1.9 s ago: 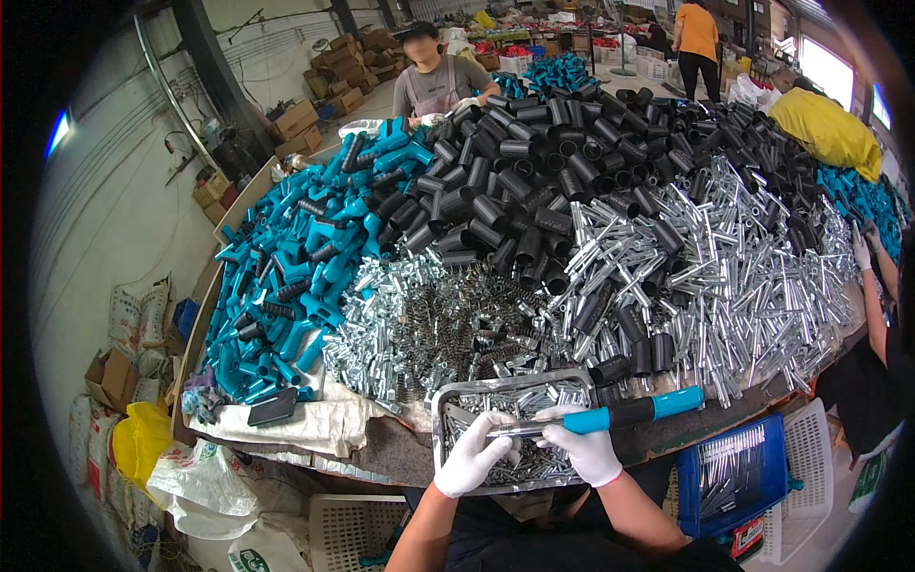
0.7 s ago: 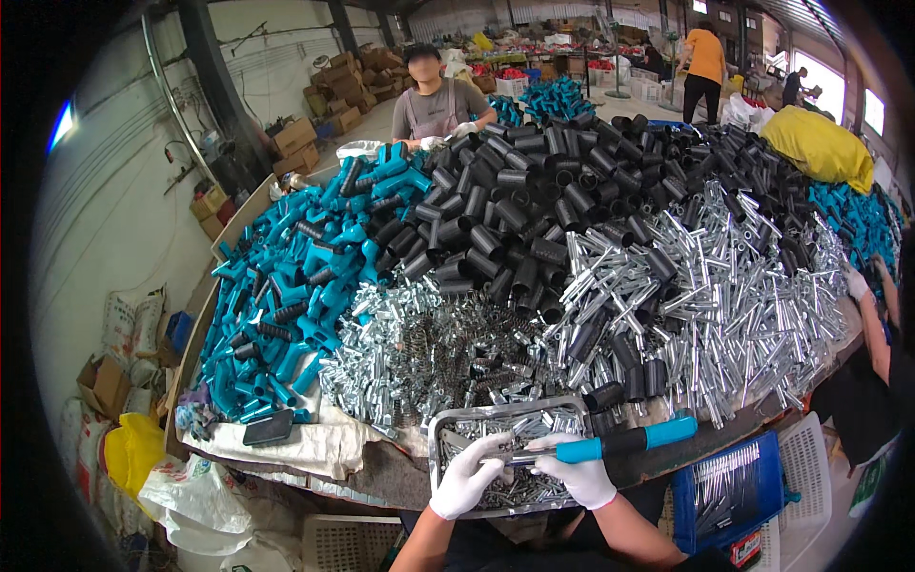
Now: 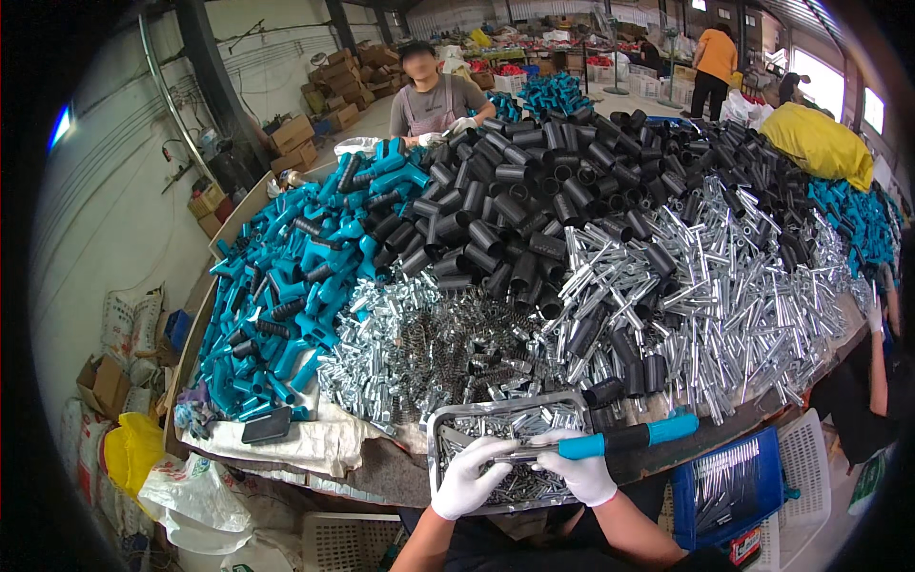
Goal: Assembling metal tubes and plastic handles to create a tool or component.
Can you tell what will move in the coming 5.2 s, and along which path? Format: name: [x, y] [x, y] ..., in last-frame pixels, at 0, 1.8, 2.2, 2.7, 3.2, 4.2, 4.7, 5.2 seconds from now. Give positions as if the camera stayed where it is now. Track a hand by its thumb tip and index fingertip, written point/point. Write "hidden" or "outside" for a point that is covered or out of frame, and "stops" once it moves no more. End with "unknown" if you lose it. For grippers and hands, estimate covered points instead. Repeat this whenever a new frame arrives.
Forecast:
teal and black tool handle with metal shaft: [608, 443] [606, 443] [607, 441] [622, 438] [638, 433] [642, 436] [649, 434] [614, 436]
left hand: [507, 464]/[514, 440] [506, 462]/[511, 439] [506, 462]/[513, 439] [520, 465]/[522, 425] [547, 506]/[546, 493] [567, 503]/[552, 504] [545, 483]/[540, 478] [526, 469]/[526, 457]
right hand: [540, 458]/[535, 444] [539, 460]/[534, 444] [540, 459]/[535, 445] [552, 451]/[548, 439] [563, 472]/[563, 470] [558, 474]/[567, 475] [539, 473]/[552, 475] [510, 478]/[509, 465]

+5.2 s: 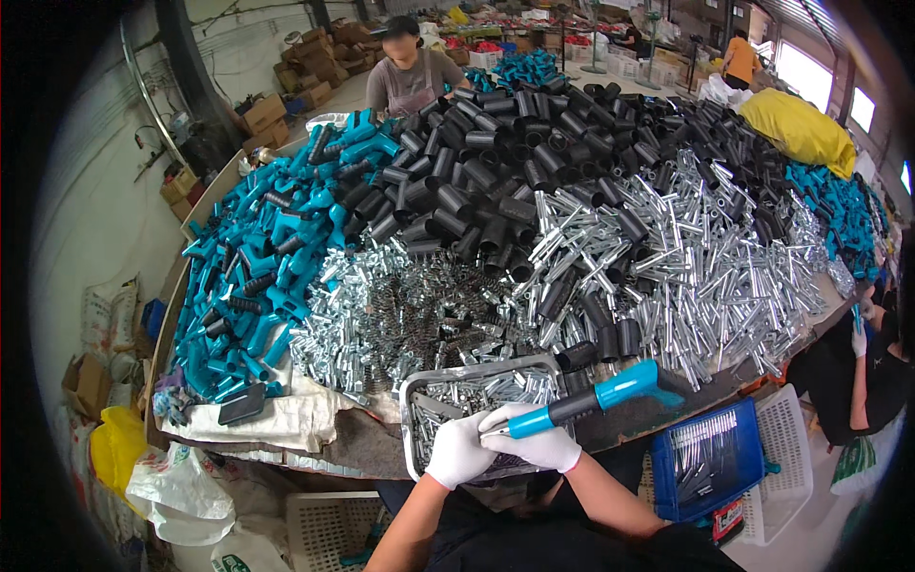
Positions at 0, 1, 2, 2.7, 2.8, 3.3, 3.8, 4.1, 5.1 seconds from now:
teal and black tool handle with metal shaft: [589, 400] [589, 397] [589, 395] [588, 396] [589, 394] [590, 395] [588, 423] [620, 487] [534, 492]
left hand: [502, 435]/[501, 424] [501, 435]/[499, 424] [501, 434]/[497, 426] [501, 434]/[498, 425] [501, 434]/[499, 424] [503, 434]/[499, 427] [495, 440]/[496, 417] [522, 493]/[526, 481] [510, 494]/[499, 491]
right hand: [486, 444]/[484, 431] [489, 441]/[485, 431] [488, 440]/[483, 431] [488, 440]/[484, 432] [489, 441]/[484, 431] [491, 439]/[486, 429] [494, 460]/[484, 433] [616, 485]/[582, 467] [529, 500]/[537, 491]

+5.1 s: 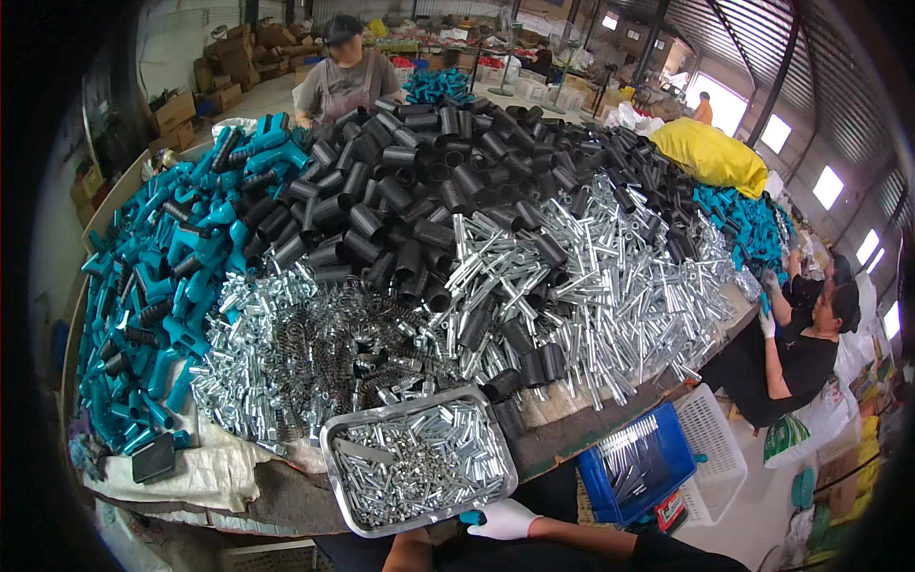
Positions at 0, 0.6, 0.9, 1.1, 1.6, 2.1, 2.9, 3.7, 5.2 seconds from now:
left hand: [441, 523]/[430, 521] [441, 558]/[427, 558] [446, 552]/[432, 551] [447, 544]/[434, 541] [465, 508]/[456, 502] [493, 522]/[479, 500] [483, 543]/[485, 527] [490, 546]/[493, 527] [490, 529]/[490, 517]
right hand: [471, 529]/[475, 518] [453, 526]/[451, 515] [450, 528]/[452, 521] [443, 522]/[444, 512] [507, 507]/[505, 490] [466, 485]/[464, 468] unknown

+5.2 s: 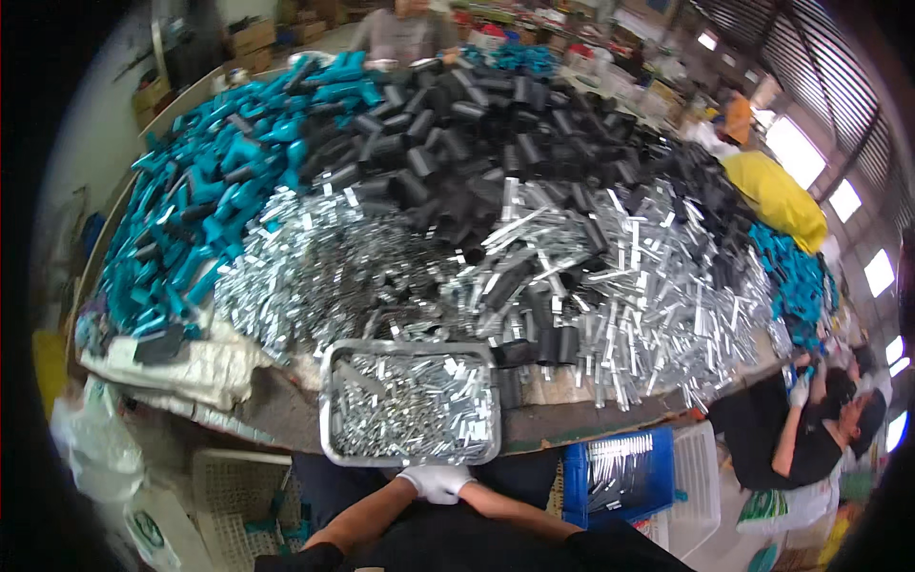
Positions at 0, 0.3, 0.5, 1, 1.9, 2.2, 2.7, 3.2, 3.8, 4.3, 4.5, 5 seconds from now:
teal and black tool handle with metal shaft: hidden [449, 480] [421, 476] hidden hidden hidden hidden hidden hidden hidden hidden hidden
flat silver metal piece: hidden hidden hidden hidden [556, 296] [421, 406] [344, 400] [377, 411] [382, 412] [385, 416] [383, 410] [385, 406]
left hand: [462, 492]/[467, 480] [440, 509]/[430, 501] [393, 516]/[386, 510] [250, 496]/[247, 501] [405, 439]/[404, 432] [403, 383]/[423, 389] [329, 367]/[345, 372] [359, 376]/[378, 387] [363, 376]/[381, 388] [367, 379]/[382, 389] [363, 378]/[379, 384] [372, 374]/[388, 391]
right hand: [421, 466]/[423, 462] [460, 447]/[449, 446] [448, 438]/[435, 443] [438, 479]/[431, 482] [559, 308]/[564, 332] [448, 425]/[451, 431] [468, 384]/[462, 384] [483, 376]/[469, 385] unknown

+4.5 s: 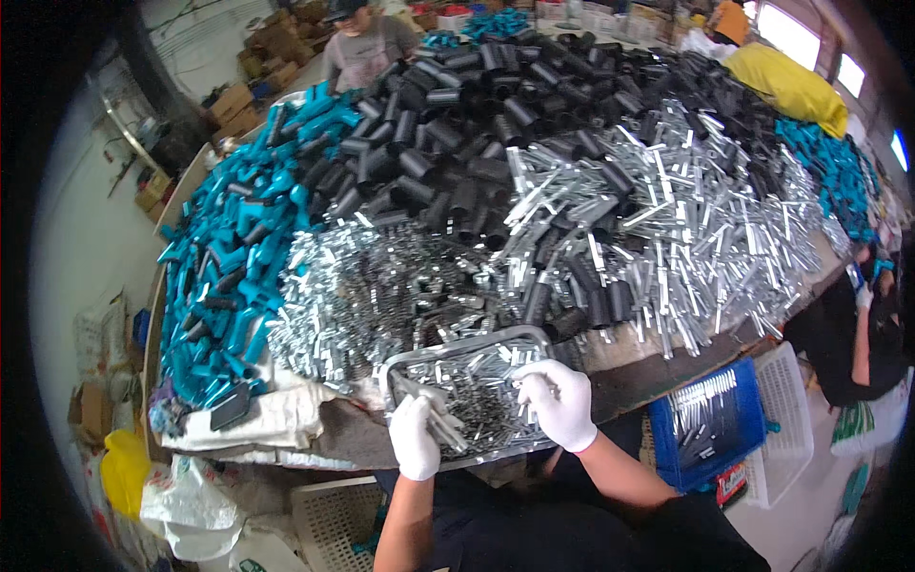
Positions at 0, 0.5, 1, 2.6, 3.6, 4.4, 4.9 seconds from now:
flat silver metal piece: [442, 423] [443, 420] [436, 421] [434, 405] [486, 435] [431, 390] [430, 391]
silver metal tube: hidden hidden hidden [584, 319] [513, 418] [435, 373] [435, 373]
tangle of coil springs: hidden hidden hidden hidden hidden [441, 223] [473, 193]
left hand: [415, 399]/[432, 401] [421, 393]/[442, 405] [417, 396]/[436, 400] [403, 397]/[425, 396] [505, 438]/[496, 412] [437, 392]/[447, 411] [437, 393]/[445, 408]
right hand: [530, 375]/[521, 375] [683, 203]/[692, 199] [679, 203]/[679, 197] [600, 304]/[609, 287] [515, 394]/[505, 393] [458, 233]/[477, 235] [466, 221]/[490, 202]

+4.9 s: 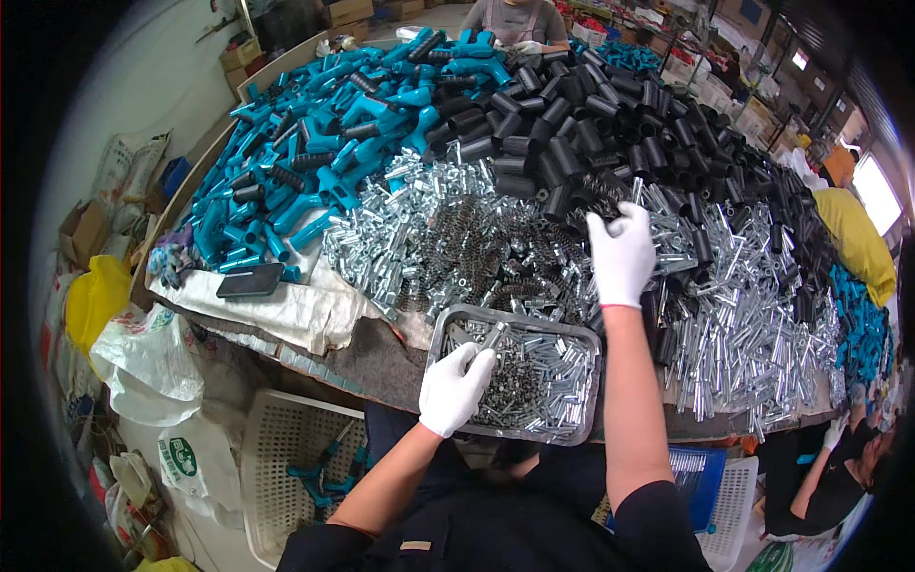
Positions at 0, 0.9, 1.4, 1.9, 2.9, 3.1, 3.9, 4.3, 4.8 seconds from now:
flat silver metal piece: [480, 350] [483, 391] [527, 403] [490, 390] [488, 390] [523, 404] [517, 383] [527, 395] [535, 393]
silver metal tube: [493, 336] [515, 388] [547, 395] [503, 377] [503, 379] [536, 394] [535, 373] [547, 388] [552, 386]
thin metal rod: hidden hidden hidden hidden [673, 479] [683, 449] [626, 366] [592, 370] [584, 372]
left hand: [487, 355]/[486, 372] [498, 402]/[493, 376] [541, 416]/[532, 399] [501, 391]/[495, 396] [503, 386]/[498, 392] [544, 413]/[534, 411] [515, 390]/[508, 404] [519, 396]/[513, 417] [528, 392]/[524, 417]
right hand: [587, 217]/[611, 213] [567, 395]/[549, 371] [586, 459]/[569, 444] [651, 484]/[649, 483] [674, 471]/[669, 470] [700, 443]/[689, 441] [645, 358]/[637, 354] [609, 365]/[603, 359] [589, 369]/[581, 363]

